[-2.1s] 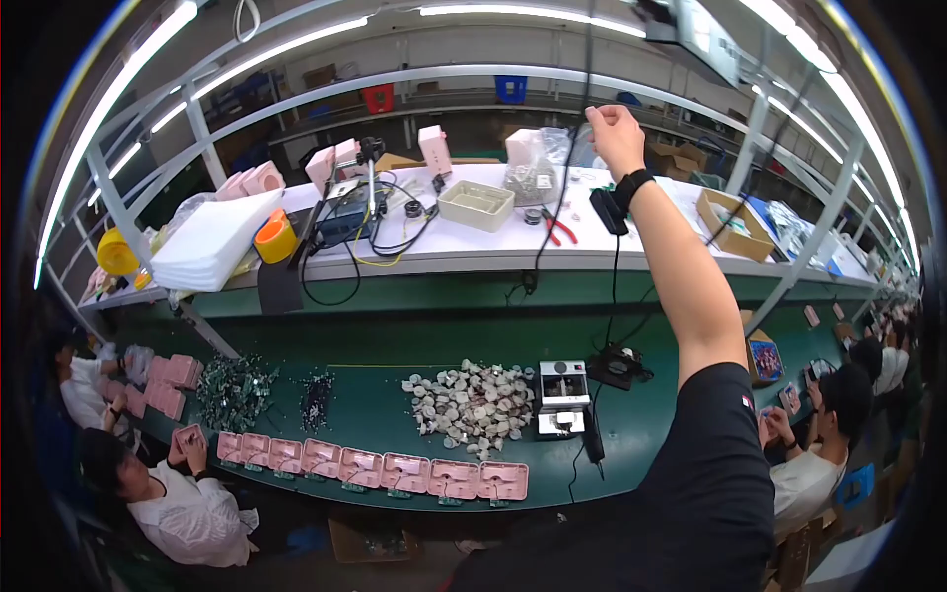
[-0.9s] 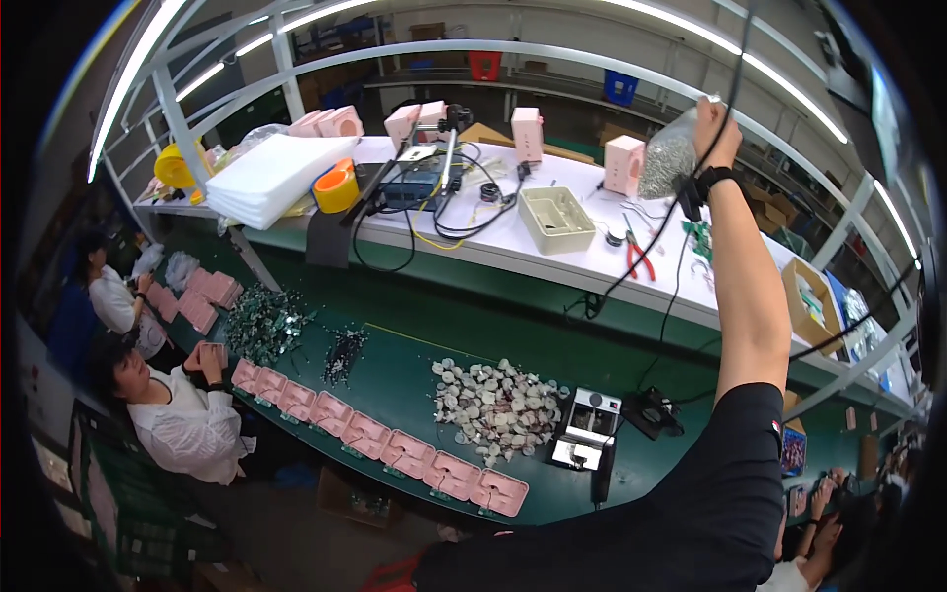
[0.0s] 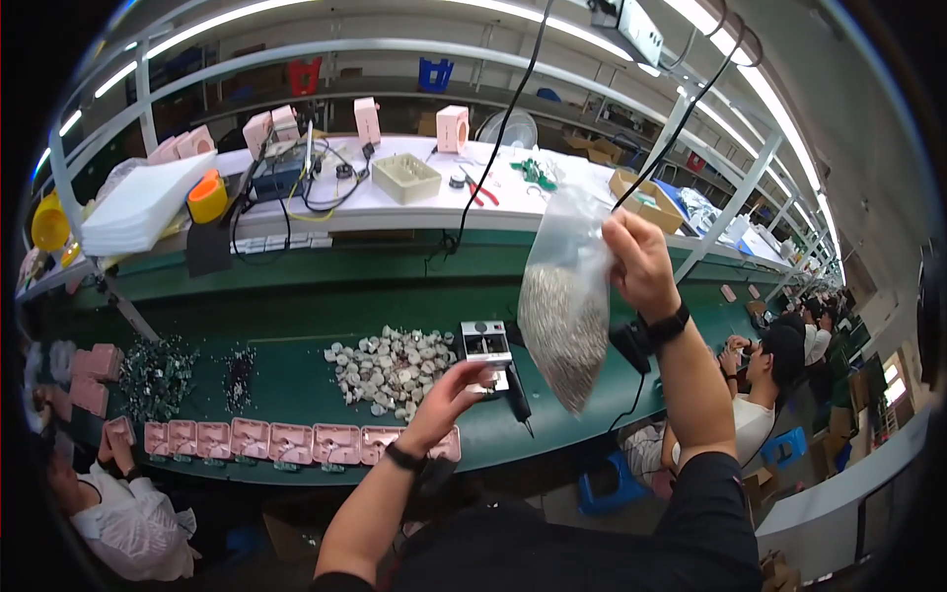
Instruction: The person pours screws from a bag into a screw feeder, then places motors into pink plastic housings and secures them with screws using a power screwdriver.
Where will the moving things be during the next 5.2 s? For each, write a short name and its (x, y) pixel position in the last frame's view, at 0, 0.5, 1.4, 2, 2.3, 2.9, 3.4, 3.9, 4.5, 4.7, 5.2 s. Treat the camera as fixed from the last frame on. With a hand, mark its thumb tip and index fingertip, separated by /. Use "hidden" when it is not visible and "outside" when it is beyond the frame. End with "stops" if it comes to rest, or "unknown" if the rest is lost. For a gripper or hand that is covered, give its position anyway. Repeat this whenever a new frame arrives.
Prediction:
clear plastic bag of screws: (565, 303) (564, 394) (540, 383) (541, 377) (541, 374) (543, 376) (540, 372) (536, 377) (539, 376) (537, 378) (522, 375)
left hand: (481, 390)/(483, 361) (536, 416)/(554, 378) (516, 377)/(531, 373) (519, 376)/(538, 371) stops
right hand: (609, 223)/(608, 248) (595, 347)/(602, 366) (524, 325)/(535, 336) (515, 320)/(525, 330) (514, 318)/(525, 329) (516, 321)/(526, 333) (518, 323)/(526, 335) (517, 325)/(527, 336) (518, 325)/(530, 338) (509, 326)/(521, 338) (495, 327)/(504, 339)

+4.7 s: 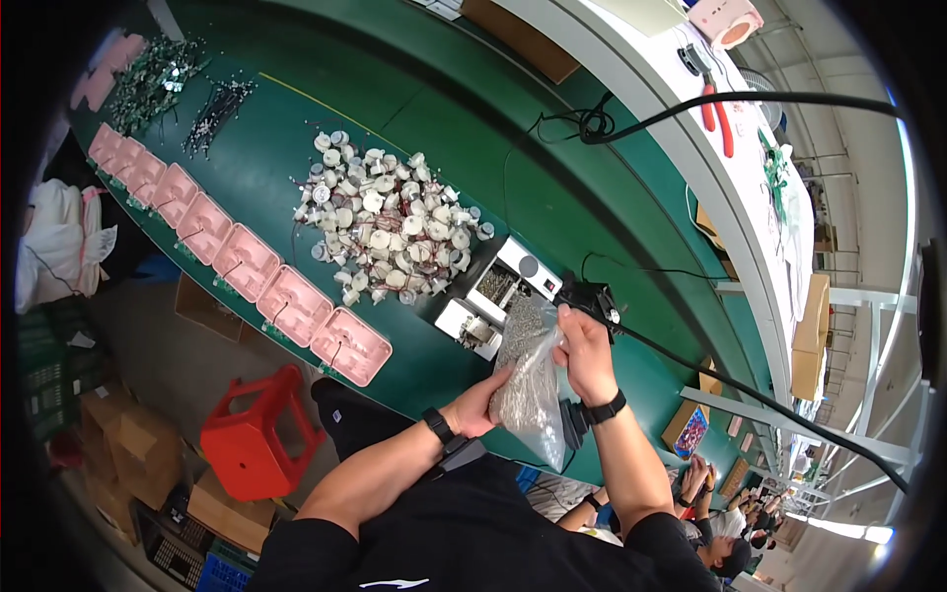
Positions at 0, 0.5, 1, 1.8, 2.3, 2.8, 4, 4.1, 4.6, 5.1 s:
clear plastic bag of screws: (531, 380) (520, 364) (533, 374) (532, 377) (525, 381) (502, 388) (837, 134) (810, 98) (714, 25) (745, 40)
left hand: (506, 359)/(535, 366) (492, 349)/(526, 354) (505, 357)/(537, 361) (509, 366)/(538, 370) (513, 370)/(527, 372) (491, 398)/(497, 353) (192, 390)/(192, 382) (194, 425)/(203, 439) (255, 485)/(262, 489) (259, 490)/(258, 479)
right hand: (563, 302)/(561, 332) (545, 287)/(541, 313) (560, 297)/(557, 325) (569, 307)/(566, 338) (568, 346)/(561, 366) (551, 402)/(547, 403) unknown

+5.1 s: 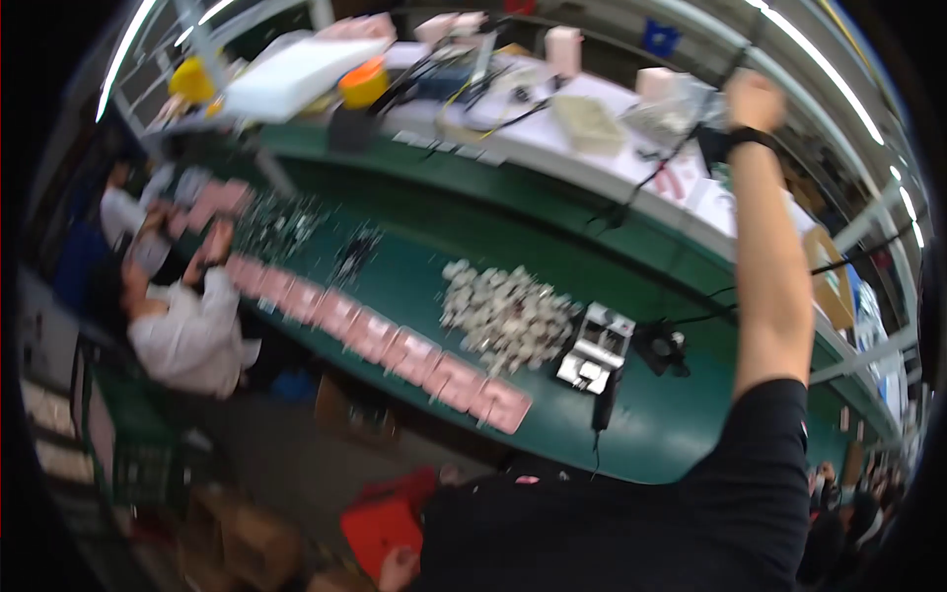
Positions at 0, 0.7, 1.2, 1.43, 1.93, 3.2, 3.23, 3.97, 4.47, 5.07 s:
left hand: (405, 555)/(404, 547) (397, 579)/(394, 566) (418, 590)/(416, 584) outside (402, 530)/(394, 524) (423, 471)/(419, 467) (422, 469)/(418, 465) (361, 419)/(358, 426) (366, 423)/(363, 433) (246, 503)/(241, 502)
right hand: (749, 73)/(747, 84) (545, 591)/(537, 584) (515, 549)/(503, 542) (525, 560)/(512, 553) outside (574, 503)/(577, 507) (573, 502)/(576, 505) (535, 488)/(541, 489) (523, 515)/(522, 518) outside

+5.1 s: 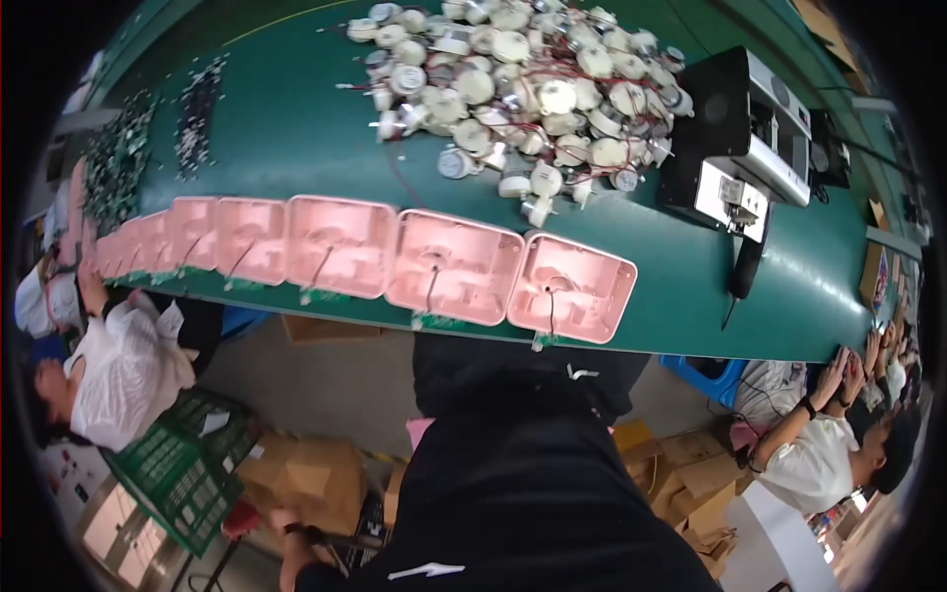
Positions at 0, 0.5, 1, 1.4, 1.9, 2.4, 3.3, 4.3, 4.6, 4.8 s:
pink plastic housing: (573, 289) (573, 289) (577, 281) (618, 271) (642, 288) stops
pink plastic housing: (454, 266) (454, 266) (454, 266) (512, 259) (531, 270) stops
pink plastic housing: (340, 246) (340, 246) (341, 232) (385, 254) (404, 260) stops
small white geared motor with wires: hidden hidden hidden hidden hidden hidden (608, 102) (833, 301) (789, 327) (706, 363)
small white geared motor with wires: hidden hidden hidden hidden hidden hidden (515, 157) (468, 13) (474, 172) (565, 328)
left hand: (285, 489)/(281, 488) (443, 321)/(428, 305) (402, 253)/(385, 246) (452, 262)/(434, 268) (485, 210)/(469, 186) (510, 172)/(502, 153) (509, 177)/(507, 142) outside (477, 147)/(507, 121) (613, 338)/(626, 290)
right hand: (657, 488)/(659, 488) (652, 325)/(668, 315) (619, 295)/(637, 264) (663, 285)/(674, 260) (653, 242)/(662, 227) (535, 175)/(541, 176) (608, 100)/(608, 83) (815, 290)/(819, 209) (738, 322)/(767, 241) (657, 357)/(694, 288)

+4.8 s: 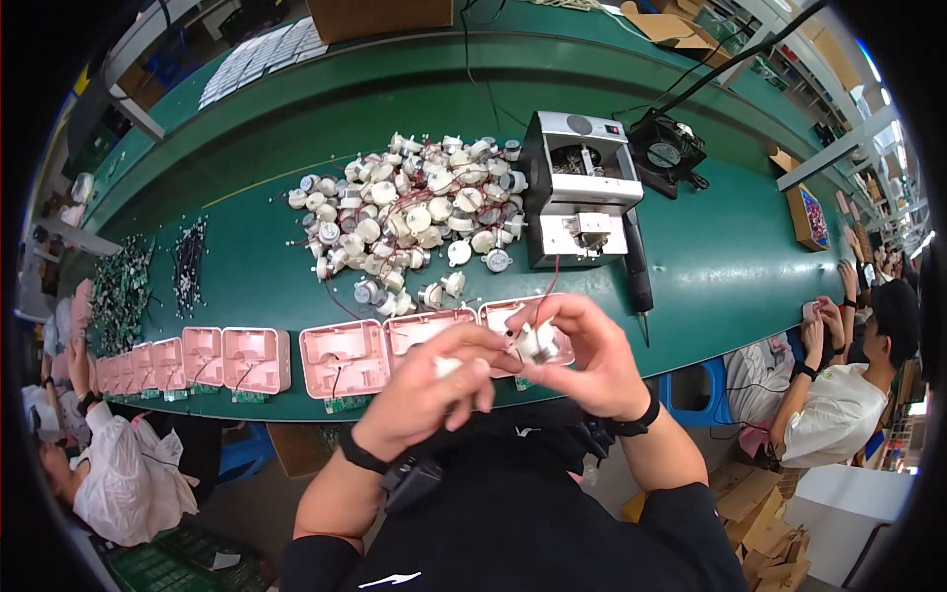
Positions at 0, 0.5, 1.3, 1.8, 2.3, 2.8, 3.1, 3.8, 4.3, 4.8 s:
small white geared motor with wires: (536, 342) (519, 413) (517, 395) (524, 429) (546, 354) (514, 342) stops
small white geared motor with wires: (448, 369) (482, 421) (482, 440) (492, 457) hidden hidden hidden (436, 429) (437, 436) (435, 394)
left hand: (480, 362)/(491, 332) (529, 434)/(530, 404) (498, 387)/(521, 415) (521, 414)/(523, 446) (522, 412)/(514, 357) (523, 403)/(511, 360) (524, 406)/(511, 361) (425, 375)/(459, 376) (423, 394)/(440, 384) (427, 421)/(418, 382)
right hand: (531, 370)/(534, 307) (534, 431)/(528, 401) (518, 447)/(524, 437) (530, 440)/(533, 419) (555, 367)/(558, 345) (528, 359)/(525, 341) (527, 358)/(521, 345) (606, 379)/(610, 339) (447, 451)/(451, 422) (451, 413)/(448, 386)

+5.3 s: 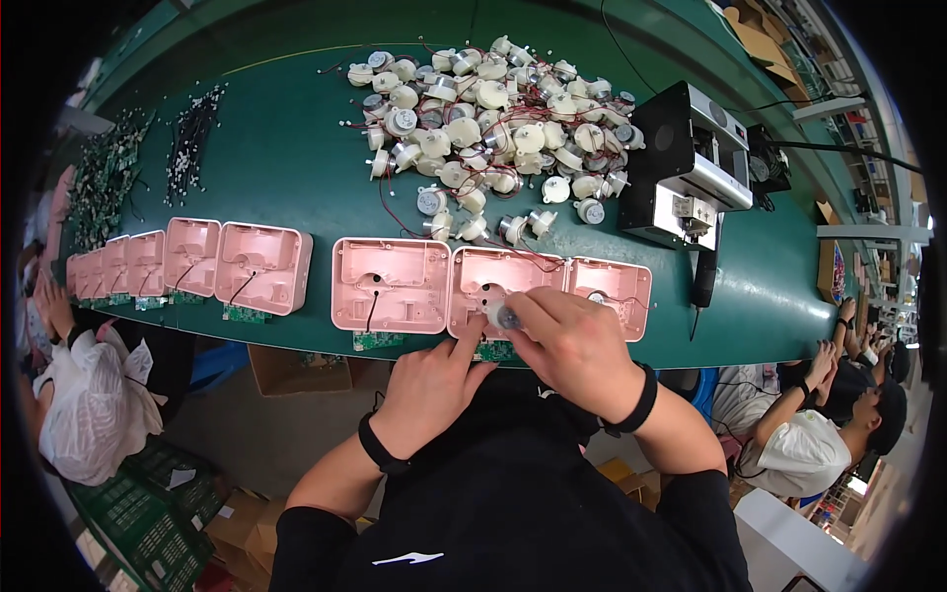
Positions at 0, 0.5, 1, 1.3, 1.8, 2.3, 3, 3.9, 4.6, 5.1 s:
small white geared motor with wires: (503, 315) (497, 306) (491, 296) stops
small white geared motor with wires: (542, 222) (542, 222) (542, 222) (540, 221) (554, 332) (498, 356) (458, 338) (407, 317) (487, 365) (458, 341)
small white geared motor with wires: (512, 229) (512, 229) (512, 229) (512, 229) (512, 229) (512, 229) (512, 229) (575, 230) (587, 237) (587, 237)
left hand: (488, 368)/(477, 320) (491, 369)/(476, 317) (490, 375)/(477, 321) (498, 375)/(489, 323) (524, 362)/(510, 296) (497, 374)/(503, 328) (489, 325)/(487, 298) (414, 298)/(418, 261) (488, 381)/(493, 290) (457, 325)/(482, 306)
right hand: (520, 331)/(519, 303) (504, 319)/(500, 304) (553, 227)/(554, 208) (544, 233)/(540, 206) (569, 349)/(559, 290) (562, 347)/(559, 324) (527, 300)/(523, 289) (613, 185)/(605, 182) (547, 364)/(529, 326) (576, 351)/(590, 348)

